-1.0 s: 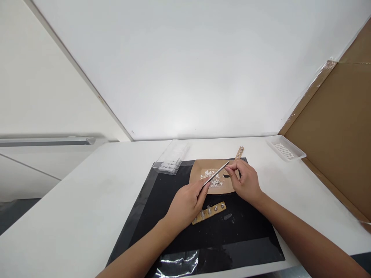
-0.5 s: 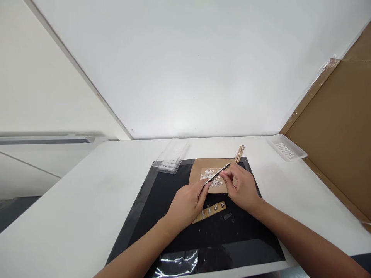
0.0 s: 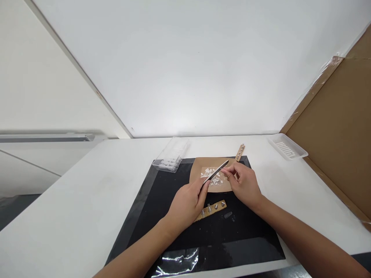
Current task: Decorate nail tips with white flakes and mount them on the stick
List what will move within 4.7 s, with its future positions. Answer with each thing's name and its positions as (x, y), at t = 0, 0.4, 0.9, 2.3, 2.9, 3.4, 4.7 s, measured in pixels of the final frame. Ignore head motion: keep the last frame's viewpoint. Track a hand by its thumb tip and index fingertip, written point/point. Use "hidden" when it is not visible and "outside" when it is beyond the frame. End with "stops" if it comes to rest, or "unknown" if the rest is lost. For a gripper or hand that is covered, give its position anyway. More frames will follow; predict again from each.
left hand: (208, 183)/(210, 186) (209, 182)/(212, 186) (209, 181)/(209, 189) (207, 179)/(205, 192) (207, 179)/(206, 193) stops
right hand: (225, 169)/(226, 176) (225, 169)/(226, 174) (220, 173)/(220, 178) (218, 170)/(221, 177) stops

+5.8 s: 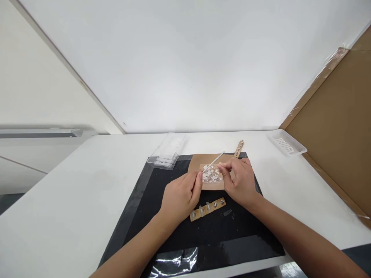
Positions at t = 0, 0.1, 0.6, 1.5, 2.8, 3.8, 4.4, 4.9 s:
black nail file: (210, 165) (210, 167) (213, 167) (215, 164) (185, 157) (190, 159) (187, 164) (187, 164)
clear nail tip: (218, 165) (220, 164) (219, 165) (216, 166) (215, 169) (215, 169) (211, 181) (213, 183)
left hand: (201, 175)/(202, 182) (202, 176)/(203, 175) (203, 177)/(209, 172) (203, 178)/(212, 173) (181, 163)/(181, 157) (189, 167)/(196, 162) (208, 179)/(212, 178) (212, 182)/(215, 184)
right hand: (221, 165)/(223, 172) (223, 164)/(225, 171) (222, 164)/(225, 172) (219, 167)/(221, 174) (218, 169)/(222, 175) (219, 169)/(223, 175) (215, 183)/(221, 193) (214, 185)/(220, 194)

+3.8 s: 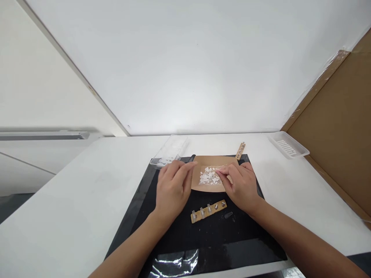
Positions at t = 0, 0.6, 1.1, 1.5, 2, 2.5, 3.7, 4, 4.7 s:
clear nail tip: (216, 171) (211, 183) (213, 184) (213, 183) (212, 184) (219, 202) (216, 205) (216, 205) hidden
left hand: (190, 169)/(196, 164) (208, 181)/(213, 180) (212, 184)/(215, 185) (212, 184)/(213, 188) (209, 183)/(208, 192) (204, 179)/(203, 191) (208, 185)/(206, 195) stops
right hand: (219, 171)/(223, 177) (215, 185)/(221, 195) (214, 187)/(220, 196) (212, 186)/(216, 184) (208, 196)/(217, 189) (213, 221)/(222, 200) (211, 222)/(219, 201) (211, 221)/(220, 201) (216, 208)/(216, 211)

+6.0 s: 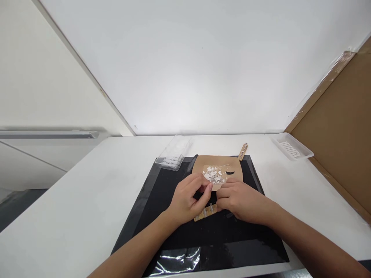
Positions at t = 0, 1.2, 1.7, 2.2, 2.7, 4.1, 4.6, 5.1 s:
black nail file: (191, 166) (191, 166) (191, 166) (191, 166) (191, 166) (185, 170) (184, 157) (211, 166)
clear nail tip: hidden (231, 216) (232, 218) hidden hidden (225, 184) (227, 172) (229, 167)
left hand: (209, 184)/(209, 192) (203, 177)/(204, 183) (203, 179)/(204, 184) (202, 178)/(204, 184) (199, 174)/(199, 180) (184, 176)/(181, 176) (181, 165)/(179, 166) (205, 177)/(208, 172)
right hand: (225, 203)/(219, 211) (237, 220)/(238, 222) (237, 231)/(235, 220) (237, 223)/(230, 217) (238, 222)/(231, 220) (227, 185)/(227, 186) (228, 171)/(232, 175) (233, 168)/(233, 173)

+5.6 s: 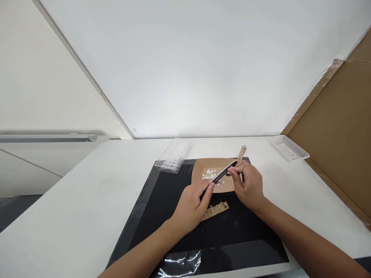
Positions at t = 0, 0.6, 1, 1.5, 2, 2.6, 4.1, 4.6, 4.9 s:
clear nail tip: (229, 170) (226, 171) (226, 167) (221, 168) (217, 174) (216, 167) (227, 164) (226, 166) (220, 170)
left hand: (213, 184)/(215, 193) (212, 184)/(215, 193) (214, 185)/(215, 196) (213, 181)/(215, 192) (212, 181)/(211, 195) (211, 180)/(209, 195) (210, 183)/(211, 180) (214, 185)/(217, 182) (213, 185)/(217, 183)
right hand: (232, 169)/(233, 174) (229, 169)/(230, 175) (228, 168)/(228, 174) (224, 167)/(227, 174) (219, 169)/(224, 176) (218, 169)/(222, 177) (228, 164)/(230, 172) (228, 166)/(229, 172) (222, 169)/(225, 177)

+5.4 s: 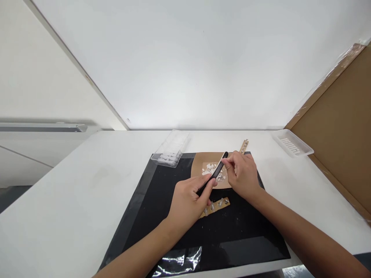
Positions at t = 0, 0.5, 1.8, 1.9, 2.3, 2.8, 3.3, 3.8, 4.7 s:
black nail file: (215, 174) (214, 174) (212, 171) (212, 170) (214, 171) (215, 171) (216, 173) (216, 175) (189, 157)
clear nail tip: (223, 160) (222, 160) (231, 158) (232, 156) (231, 159) (232, 159) (228, 162) (222, 167) (222, 168)
left hand: (214, 181)/(218, 184) (213, 181)/(217, 184) (210, 178)/(213, 176) (210, 177)/(213, 176) (212, 180)/(214, 178) (211, 180)/(214, 178) (214, 182)/(216, 183) (213, 182)/(214, 185) (188, 163)/(185, 156)
right hand: (223, 163)/(228, 172) (223, 162)/(228, 171) (233, 159)/(236, 169) (234, 158)/(238, 168) (233, 158)/(235, 167) (235, 157)/(237, 168) (230, 161)/(232, 168) (226, 164)/(230, 174) (224, 167)/(232, 173)

